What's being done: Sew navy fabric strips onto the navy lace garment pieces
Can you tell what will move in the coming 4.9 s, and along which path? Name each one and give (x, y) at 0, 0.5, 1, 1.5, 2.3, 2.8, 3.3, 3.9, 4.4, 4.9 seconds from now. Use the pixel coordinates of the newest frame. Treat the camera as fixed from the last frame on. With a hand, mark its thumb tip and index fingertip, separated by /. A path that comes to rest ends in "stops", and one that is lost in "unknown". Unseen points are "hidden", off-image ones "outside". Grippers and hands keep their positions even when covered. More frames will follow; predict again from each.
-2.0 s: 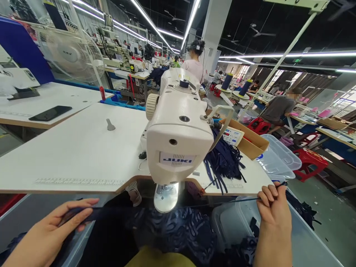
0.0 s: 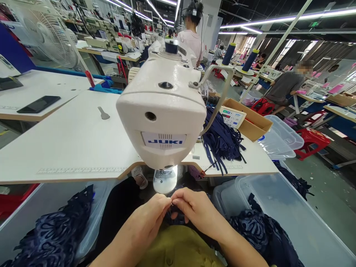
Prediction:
navy lace garment piece: (176, 218) (177, 218) (182, 211) (178, 212) (175, 216) (175, 218) (176, 215) (179, 208) (181, 205) (182, 206)
navy strap with metal slider: (172, 203) (173, 201) (173, 205) (175, 190) (193, 202) (195, 211) (190, 193) (174, 172) hidden hidden
left hand: (166, 208)/(173, 211) (169, 207)/(172, 210) (167, 212)/(167, 221) (169, 201)/(166, 204) (171, 203)/(171, 195) (172, 211)/(177, 200) (171, 206)/(176, 203) (158, 198)/(174, 189) (165, 194)/(174, 180) (165, 192)/(174, 182)
right hand: (174, 201)/(171, 206) (178, 200)/(174, 205) (183, 188)/(176, 186) (187, 192)/(180, 194) (179, 201)/(179, 200) (182, 204)/(181, 209) (179, 195)/(175, 198) (172, 176)/(174, 170) unknown

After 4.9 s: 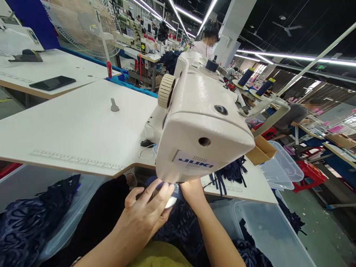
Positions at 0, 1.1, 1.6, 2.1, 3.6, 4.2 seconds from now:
navy lace garment piece: (181, 226) (174, 229) (176, 230) (163, 234) (180, 231) (174, 218)
left hand: (165, 206)/(176, 196) (171, 207)/(176, 197) (159, 212)/(169, 207) (109, 217)/(118, 204) (162, 257)/(167, 224) (156, 204)/(174, 196)
right hand: (176, 172)/(171, 171) (180, 189)/(178, 186) (153, 210)/(150, 202) (173, 226)/(180, 232) (162, 245)/(152, 243) (180, 182)/(180, 179)

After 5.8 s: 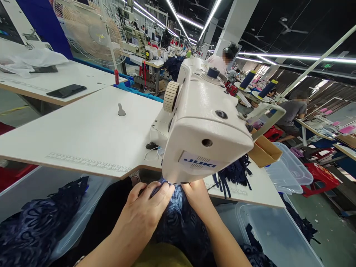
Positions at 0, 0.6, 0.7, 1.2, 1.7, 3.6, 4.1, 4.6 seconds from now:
navy lace garment piece: (181, 222) (184, 224) (180, 223) (182, 223) (181, 221) (193, 217) (193, 221) (192, 224)
navy fabric strap: hidden hidden hidden hidden hidden hidden (214, 164) (219, 170)
left hand: (159, 199)/(175, 189) (171, 205)/(178, 191) (161, 205)/(178, 192) (168, 209)/(179, 195) (167, 207)/(180, 194) unknown

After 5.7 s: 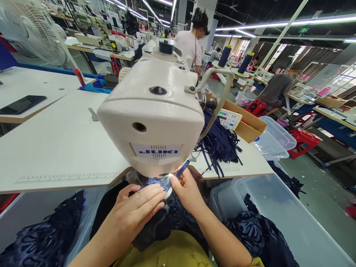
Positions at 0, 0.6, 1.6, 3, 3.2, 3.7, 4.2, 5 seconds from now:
navy lace garment piece: (170, 215) (169, 216) (178, 212) (178, 209) (178, 208) (174, 211) (175, 216) (177, 211)
left hand: (156, 203)/(165, 193) (157, 206)/(165, 193) (164, 196)/(170, 186) (165, 193)/(169, 182) (165, 192)/(169, 181) (162, 193)/(165, 181) (166, 197)/(167, 184) (167, 194)/(169, 182)
right hand: (171, 179)/(172, 174) (172, 179)/(172, 174) (171, 170)/(167, 170) (168, 165)/(160, 159) (169, 167)/(160, 164) (168, 171)/(157, 169) (166, 169)/(159, 162) (168, 166)/(161, 157)

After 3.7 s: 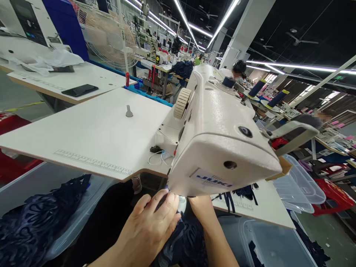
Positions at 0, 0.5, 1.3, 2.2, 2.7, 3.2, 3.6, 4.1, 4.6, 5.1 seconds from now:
navy lace garment piece: (186, 237) (186, 244) (188, 239) (186, 239) (183, 248) (176, 253) (174, 235) (180, 230) (182, 234) (191, 233)
left hand: (179, 211)/(183, 198) (180, 217)/(185, 203) (182, 214)/(187, 201) (181, 212)/(183, 198) (179, 218)/(188, 202) (176, 255)/outside (164, 222)/(180, 207) (176, 214)/(187, 202) (178, 213)/(186, 200) (178, 219)/(184, 202)
right hand: (185, 187)/(174, 181) (184, 184)/(178, 174) (186, 182)/(181, 169) (190, 185)/(184, 179) (185, 215)/(181, 220) (184, 235)/(179, 240) (184, 202)/(180, 199) (190, 194)/(190, 194) (190, 192)/(189, 191) (207, 178)/(203, 174)

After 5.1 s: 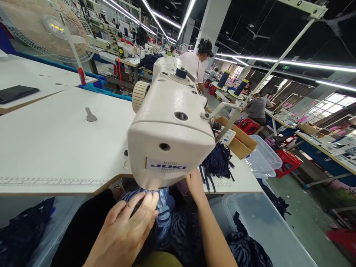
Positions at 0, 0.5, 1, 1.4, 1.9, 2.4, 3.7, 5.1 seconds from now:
navy lace garment piece: (170, 224) (174, 223) (167, 230) (163, 232) (165, 233) (162, 233) (161, 231) (168, 238)
left hand: (154, 215)/(161, 198) (165, 229)/(164, 199) (122, 231)/(139, 205) (119, 216)/(139, 197) (135, 219)/(156, 203) (135, 219)/(154, 201) (136, 219)/(155, 200) outside
right hand: (187, 170)/(183, 167) (179, 192)/(181, 199) (187, 207)/(197, 214) (161, 195)/(166, 187) (168, 194)/(163, 191) (168, 188)/(160, 192) (167, 187)/(160, 194) outside

